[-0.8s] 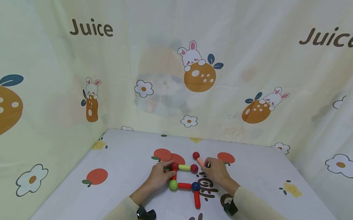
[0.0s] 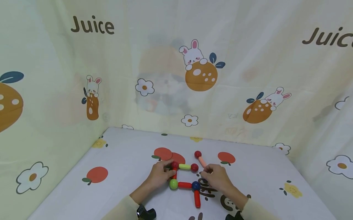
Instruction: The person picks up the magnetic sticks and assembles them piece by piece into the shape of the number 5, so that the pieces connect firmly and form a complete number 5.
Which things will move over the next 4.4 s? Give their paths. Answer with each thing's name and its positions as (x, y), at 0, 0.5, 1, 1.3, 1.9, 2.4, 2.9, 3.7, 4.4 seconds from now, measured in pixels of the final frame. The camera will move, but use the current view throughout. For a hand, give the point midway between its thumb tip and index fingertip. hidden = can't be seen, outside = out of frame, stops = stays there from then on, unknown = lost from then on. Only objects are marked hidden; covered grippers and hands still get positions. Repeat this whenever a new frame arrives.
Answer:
dark blue magnetic ball: (207, 179) (206, 190) (203, 204) (203, 212) (199, 213) (198, 210) stops
right hand: (207, 171) (208, 181) (202, 194) (199, 199) (198, 201) (197, 199) (198, 192) (207, 163) (208, 157)

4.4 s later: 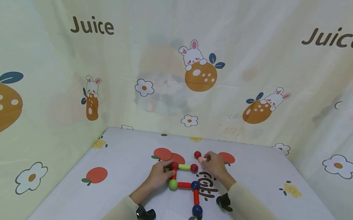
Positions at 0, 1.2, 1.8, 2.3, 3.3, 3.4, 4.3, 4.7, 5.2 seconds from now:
pink magnetic stick: (201, 161) (203, 161) (203, 162) (204, 163) (199, 174) (198, 176) (189, 192) (183, 203) (183, 211)
red magnetic ball: (197, 155) (198, 159) (197, 162) stops
right hand: (208, 158) (206, 160) (205, 163) (206, 163) (200, 171) (199, 172) (190, 189) (187, 201) (186, 208)

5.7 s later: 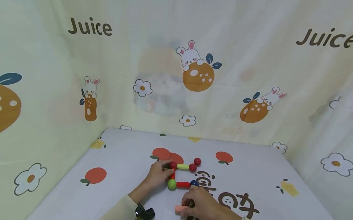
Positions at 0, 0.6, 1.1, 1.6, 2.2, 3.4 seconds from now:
red magnetic ball: (197, 161) (197, 161) (197, 161) (197, 157) (198, 151) (176, 172)
left hand: (179, 163) (185, 154) (203, 155) (207, 159) (206, 156) (186, 172)
right hand: (185, 207) (186, 207) (191, 204) (193, 208) stops

